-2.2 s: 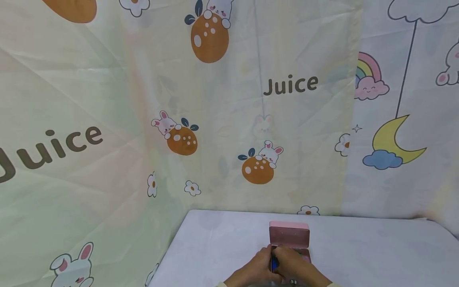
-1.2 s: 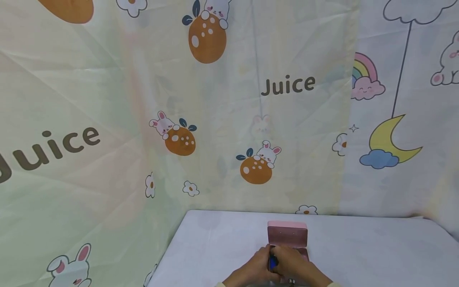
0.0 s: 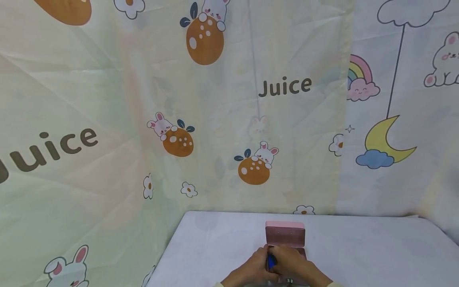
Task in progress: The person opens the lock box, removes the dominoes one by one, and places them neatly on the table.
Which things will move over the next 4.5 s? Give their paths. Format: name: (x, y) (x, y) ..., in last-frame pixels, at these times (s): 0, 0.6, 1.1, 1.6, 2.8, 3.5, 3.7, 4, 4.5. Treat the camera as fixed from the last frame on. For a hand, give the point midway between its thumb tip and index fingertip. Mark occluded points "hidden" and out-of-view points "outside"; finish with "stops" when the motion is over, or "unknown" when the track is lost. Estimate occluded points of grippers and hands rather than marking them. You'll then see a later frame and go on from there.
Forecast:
dark blue domino: (272, 261) (274, 260) (277, 260) (278, 261) (286, 260) (291, 258) (292, 258) (294, 258) (296, 257)
right hand: (270, 266) (273, 266) (276, 267) (276, 267) (286, 266) (290, 262) (291, 262) (292, 263) (295, 263)

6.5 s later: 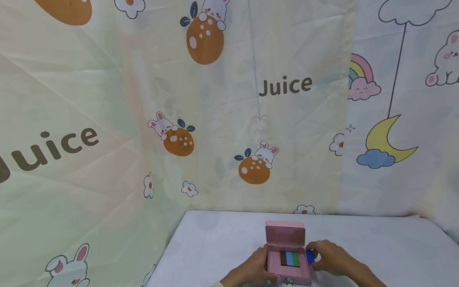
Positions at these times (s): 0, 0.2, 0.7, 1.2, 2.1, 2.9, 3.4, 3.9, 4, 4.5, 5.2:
dark blue domino: (310, 257) (311, 258) (314, 260) (314, 263) (313, 266) stops
right hand: (310, 264) (311, 265) (314, 268) (314, 270) (314, 273) (315, 273) (315, 273) (314, 267) (313, 266) (305, 256) (287, 256)

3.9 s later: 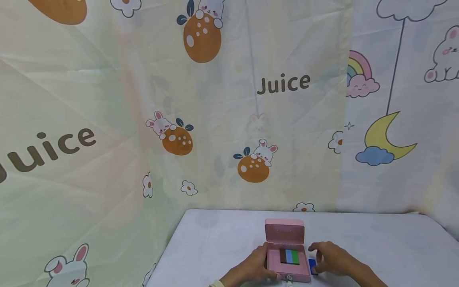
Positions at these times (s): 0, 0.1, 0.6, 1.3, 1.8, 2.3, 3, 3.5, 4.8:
brown domino: (283, 255) (283, 255) (283, 255) (283, 255) (282, 255) (282, 255) (282, 256) (278, 257) (272, 259)
right hand: (313, 265) (312, 264) (304, 254) (287, 254) (282, 257) (285, 263) (284, 262) (279, 264) (272, 266)

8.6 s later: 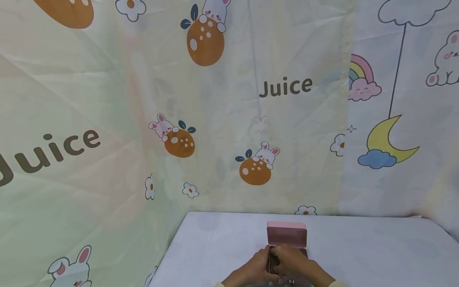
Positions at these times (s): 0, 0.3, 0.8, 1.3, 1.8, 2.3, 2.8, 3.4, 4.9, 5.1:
brown domino: (275, 261) (276, 261) (277, 260) (279, 260) (280, 260) (283, 260) (284, 260) (287, 261) (294, 259) (295, 259)
right hand: (272, 268) (273, 267) (276, 270) (277, 271) (278, 268) (279, 266) (280, 267) (283, 268) (291, 266) (293, 267)

